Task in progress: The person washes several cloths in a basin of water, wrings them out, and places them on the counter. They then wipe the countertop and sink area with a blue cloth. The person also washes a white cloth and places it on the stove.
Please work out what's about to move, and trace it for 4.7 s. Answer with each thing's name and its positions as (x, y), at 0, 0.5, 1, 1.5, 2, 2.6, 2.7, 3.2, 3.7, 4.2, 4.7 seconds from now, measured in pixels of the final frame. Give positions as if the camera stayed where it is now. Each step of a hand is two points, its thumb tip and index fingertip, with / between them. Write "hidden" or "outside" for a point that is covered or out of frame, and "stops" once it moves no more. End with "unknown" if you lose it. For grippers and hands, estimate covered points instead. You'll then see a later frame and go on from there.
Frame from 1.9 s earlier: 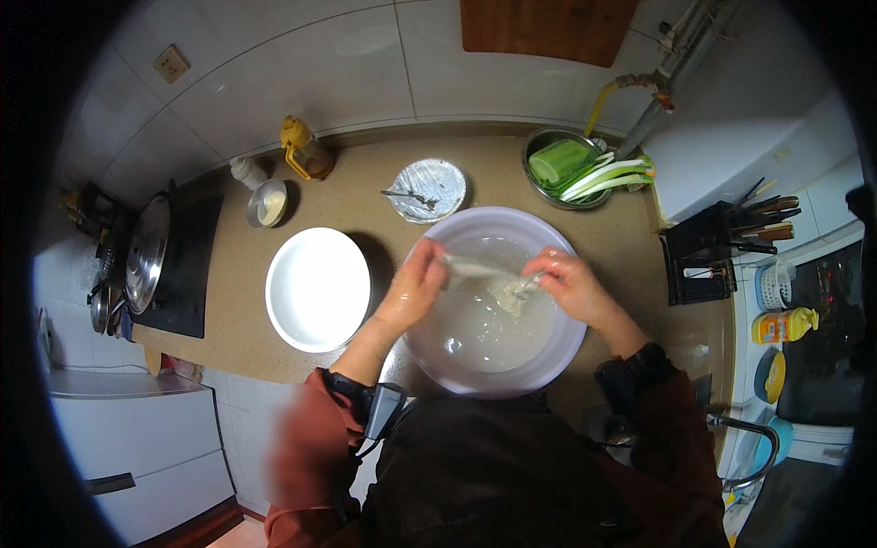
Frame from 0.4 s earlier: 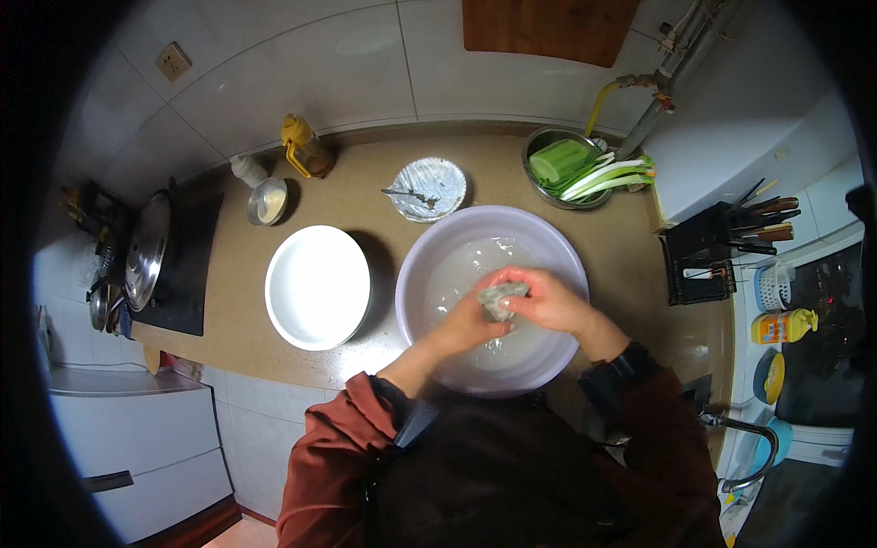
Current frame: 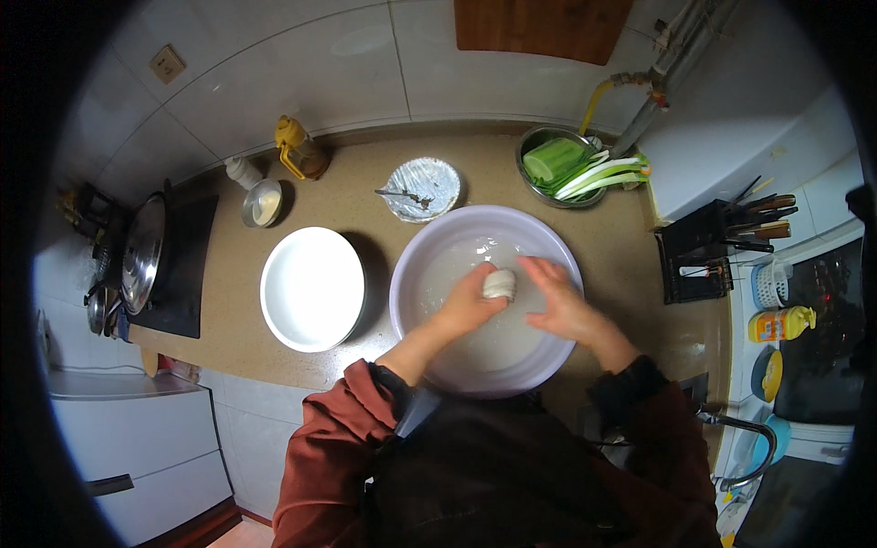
white cloth: (499, 285) (483, 301) (471, 321) (482, 292) (477, 311) (489, 312) (489, 310) (485, 288) (518, 317) (515, 310) (496, 306)
left hand: (504, 303)/(502, 276) (469, 295)/(473, 300) (462, 274)/(479, 285) (445, 284)/(452, 294) (487, 294)/(501, 297) (508, 321)/(505, 327) (509, 326)/(503, 330) (498, 307)/(504, 314) (524, 298)/(532, 313) (535, 334)/(525, 328) (495, 316)/(488, 297)
right hand: (529, 303)/(517, 261) (490, 320)/(477, 284) (457, 316)/(465, 308) (495, 306)/(503, 292) (513, 284)/(507, 282) (489, 249)/(485, 268) (487, 251)/(485, 271) (528, 240)/(498, 244) (549, 224)/(531, 241) (525, 224)/(530, 267) (523, 245)/(514, 274)

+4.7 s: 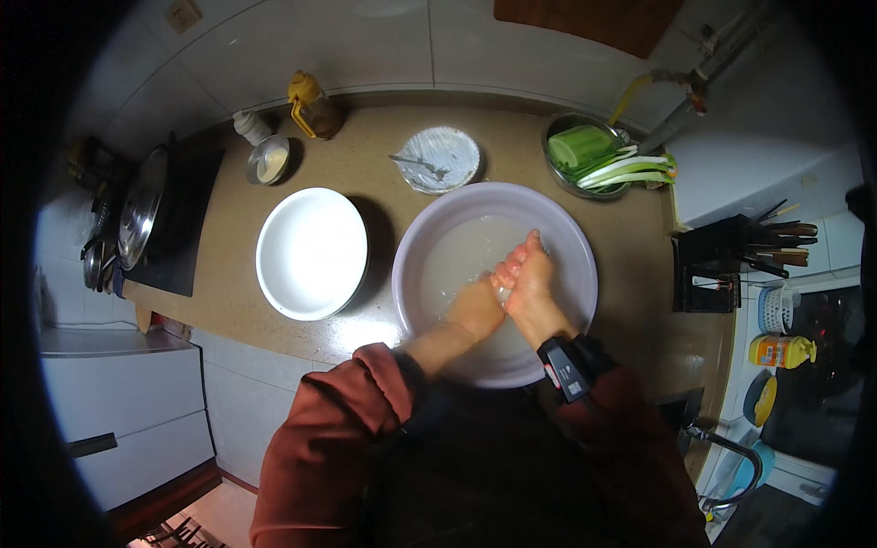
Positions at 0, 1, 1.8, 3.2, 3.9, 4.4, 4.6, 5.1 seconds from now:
white cloth: (502, 292) (390, 202) (570, 282) (224, 382) (203, 252) (208, 240) (205, 236) (213, 250)
lilac plastic basin: (495, 284) (504, 300) (636, 375) (638, 365) stops
left hand: (499, 302)/(494, 281) (413, 243)/(415, 231) (589, 333)/(590, 317) (197, 412)/(198, 400) (158, 293)/(157, 287) (196, 365)/(196, 362) (196, 362)/(198, 360) (199, 354)/(202, 350)
right hand: (538, 231)/(525, 260) (549, 363)/(545, 342) (660, 423)/(661, 407) (202, 389)/(201, 382) (184, 234)/(189, 215) (178, 266)/(177, 243) (175, 259)/(173, 242) (187, 277)/(184, 256)

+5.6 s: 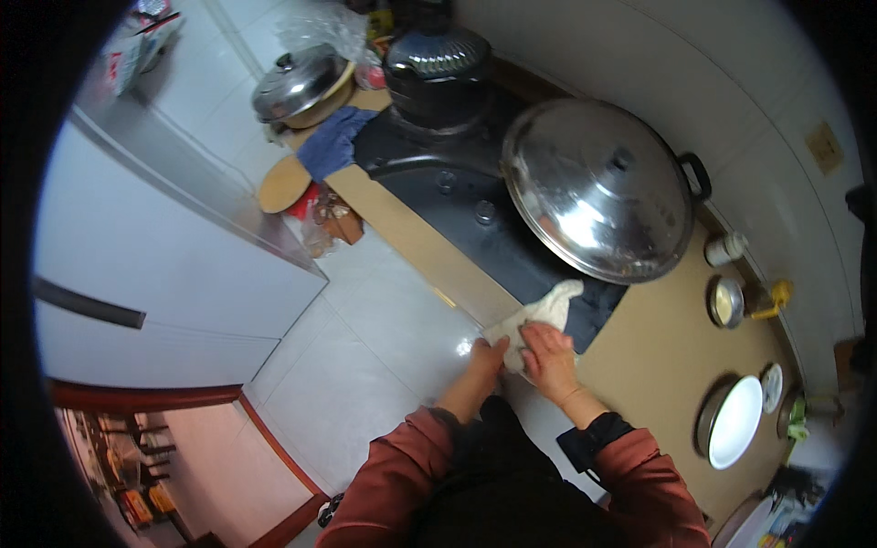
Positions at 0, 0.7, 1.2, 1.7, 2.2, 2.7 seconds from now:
white cloth: (534, 321) (287, 306) (296, 204) (351, 155) (351, 155) hidden
left hand: (506, 337)/(498, 339) (226, 301)/(232, 295) (233, 176)/(236, 171) (278, 212)/(281, 208) (211, 404)/(210, 403) (213, 484)/(214, 486)
right hand: (525, 358)/(524, 326) (320, 308)/(318, 306) (307, 189)/(311, 189) (337, 224)/(336, 217) (261, 284)/(260, 279) (146, 378)/(144, 376)

